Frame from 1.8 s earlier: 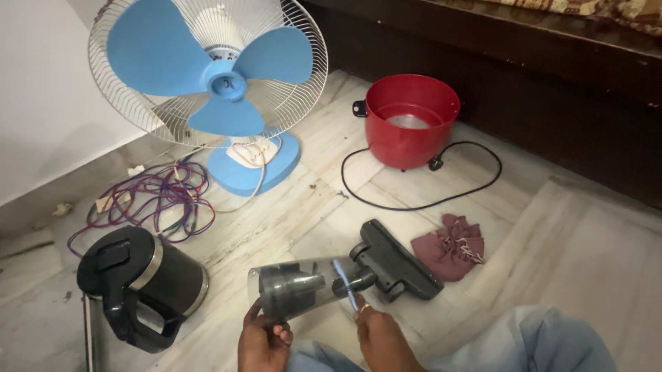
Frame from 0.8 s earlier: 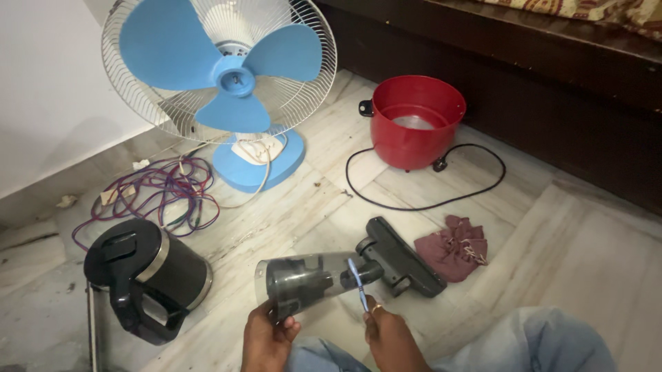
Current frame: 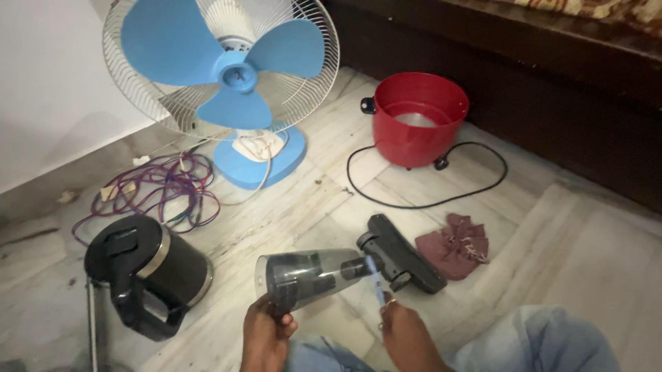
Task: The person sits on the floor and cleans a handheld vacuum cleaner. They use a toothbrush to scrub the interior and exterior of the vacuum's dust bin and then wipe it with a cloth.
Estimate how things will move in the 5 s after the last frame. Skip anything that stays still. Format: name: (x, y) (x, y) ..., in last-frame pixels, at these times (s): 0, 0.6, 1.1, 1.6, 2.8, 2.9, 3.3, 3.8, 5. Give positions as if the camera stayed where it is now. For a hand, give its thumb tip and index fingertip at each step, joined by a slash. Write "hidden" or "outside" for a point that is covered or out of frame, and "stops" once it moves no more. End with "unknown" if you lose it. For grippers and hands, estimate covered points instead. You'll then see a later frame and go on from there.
handheld vacuum with clear dust bin and black floor head: (331, 273) (330, 275) (329, 274) (330, 272) (328, 269) (328, 268) (329, 270) (329, 271) (348, 272)
blue toothbrush: (379, 286) (379, 285) (361, 289) (354, 282) (318, 293) (324, 291) (315, 301) (317, 299) (411, 257)
left hand: (274, 300)/(282, 290) (272, 302)/(283, 295) (273, 301)/(284, 295) (272, 300)/(285, 294) (274, 300)/(283, 296) (273, 300)/(282, 296) (280, 299)/(287, 296) (279, 300)/(288, 294) (278, 285)/(279, 280)
right hand: (384, 320)/(383, 317) (384, 313)/(382, 304) (372, 322)/(367, 304) (358, 313)/(352, 303) (338, 307)/(327, 285) (340, 308)/(327, 286) (340, 310)/(325, 291) (337, 312)/(327, 292) (417, 267)/(420, 268)

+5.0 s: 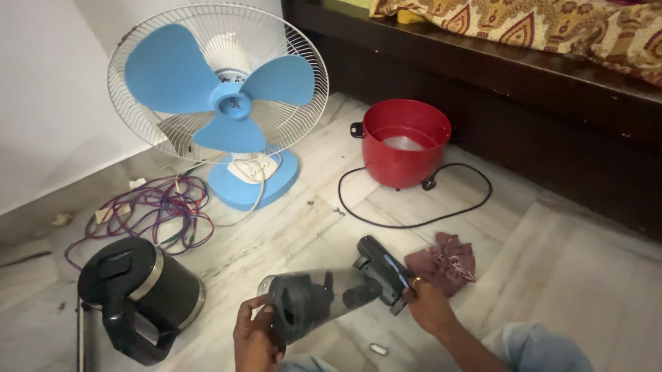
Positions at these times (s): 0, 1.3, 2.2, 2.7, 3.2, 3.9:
handheld vacuum with clear dust bin and black floor head: (339, 292) (328, 305) (325, 311) (346, 278) (349, 275) (351, 271)
blue toothbrush: (401, 277) (389, 289) (386, 287) (402, 268) (402, 274) (389, 269)
left hand: (269, 308)/(271, 303) (251, 313)/(248, 298) (254, 323)/(249, 307) (280, 269)/(283, 252) (290, 259)/(293, 245) (308, 251)/(305, 230)
right hand: (407, 287)/(410, 288) (385, 318)/(396, 300) (384, 318)/(396, 296) (392, 310)/(405, 287) (390, 299)/(392, 300) (383, 299)/(385, 289)

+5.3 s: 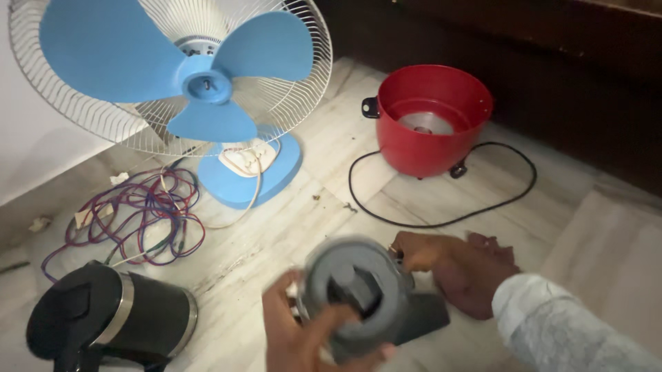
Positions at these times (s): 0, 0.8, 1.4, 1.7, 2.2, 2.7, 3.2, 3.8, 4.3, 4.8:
handheld vacuum with clear dust bin and black floor head: (362, 295) (394, 297) (438, 348) (441, 364) (437, 364) (439, 368) outside (388, 364) (370, 360) (357, 357)
blue toothbrush: (399, 255) (366, 199) (535, 367) outside outside outside outside outside outside outside
left hand: (369, 338)/(322, 300) (370, 326)/(346, 289) outside/(432, 340) outside outside outside outside outside/(353, 357) outside/(340, 353) outside/(337, 353)
right hand: (403, 281)/(397, 278) (369, 226)/(363, 216) outside outside outside outside outside outside outside outside

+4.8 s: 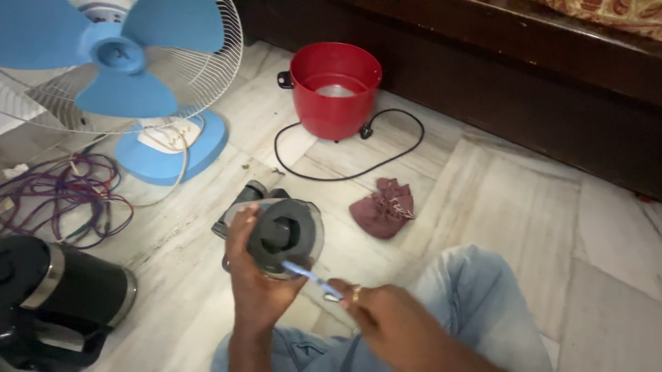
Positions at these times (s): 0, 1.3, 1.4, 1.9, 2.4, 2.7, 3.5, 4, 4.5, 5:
handheld vacuum with clear dust bin and black floor head: (272, 227) (279, 223) (279, 223) (277, 223) (278, 223) (280, 224) (287, 226) stops
blue toothbrush: (319, 281) (305, 270) (296, 260) (338, 270) (319, 211) (329, 207) (310, 279) (327, 286) (341, 258) (348, 252)
left hand: (312, 258)/(254, 218) (322, 256)/(270, 214) (319, 255)/(268, 215) (318, 257)/(268, 214) (319, 259)/(274, 212) (322, 260)/(278, 213) (328, 259)/(283, 219) (325, 258)/(277, 218) (326, 260)/(287, 217) (328, 263)/(289, 218)
right hand: (346, 306)/(331, 289) (328, 293)/(312, 272) (315, 291)/(296, 273) (371, 288)/(347, 261) (355, 224)/(333, 202) (368, 214)/(344, 194) (330, 307)/(329, 318) (357, 317)/(340, 293) (375, 287)/(366, 272) (380, 271)/(364, 251)

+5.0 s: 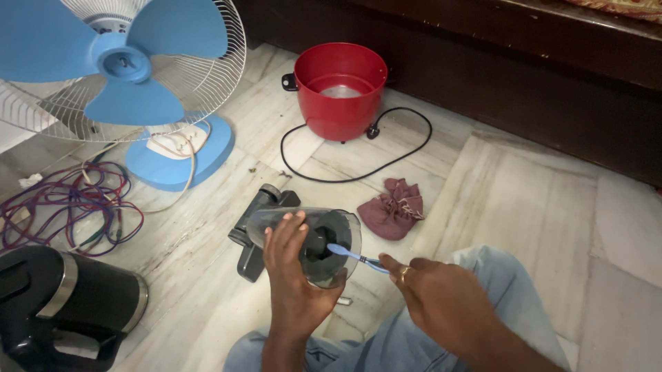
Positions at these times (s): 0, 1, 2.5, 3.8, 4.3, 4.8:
blue toothbrush: (363, 259) (357, 275) (347, 285) (356, 277) (318, 275) (324, 288)
left hand: (344, 271)/(304, 226) (341, 269)/(300, 228) (336, 266)/(285, 226) stops
right hand: (397, 279)/(380, 257) (397, 289)/(374, 267) (376, 309)/(357, 284) (402, 295)/(367, 270) (337, 309)/(315, 278) (352, 326)/(328, 288)

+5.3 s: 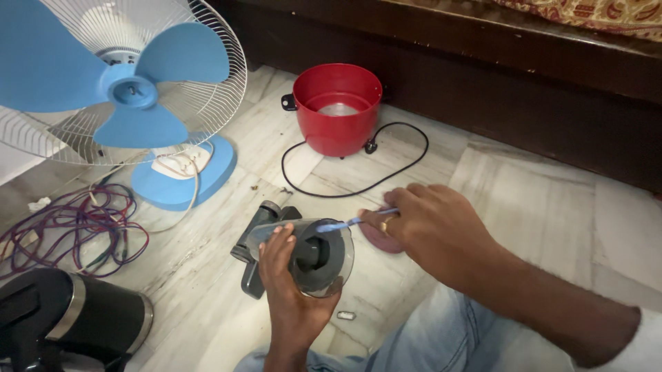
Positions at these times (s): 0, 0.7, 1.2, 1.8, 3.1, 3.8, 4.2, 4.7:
blue toothbrush: (353, 221) (370, 264) (324, 283) (433, 201) (498, 224) stops
maroon cloth: (383, 234) (383, 234) (383, 234) (383, 234) (334, 235) (334, 228) (333, 227) (330, 267)
left hand: (338, 279)/(292, 238) (340, 278)/(290, 239) (339, 278)/(292, 242) (332, 276)/(279, 240) (343, 268)/(291, 235) (345, 276)/(299, 239) (349, 277)/(301, 237) (337, 272)/(306, 240)
right hand: (397, 229)/(381, 219) (414, 263)/(412, 265) (353, 314)/(331, 287) (473, 227)/(451, 210) (338, 268)/(337, 239) (349, 286)/(351, 276) (341, 265)/(340, 246) (336, 264)/(331, 261)

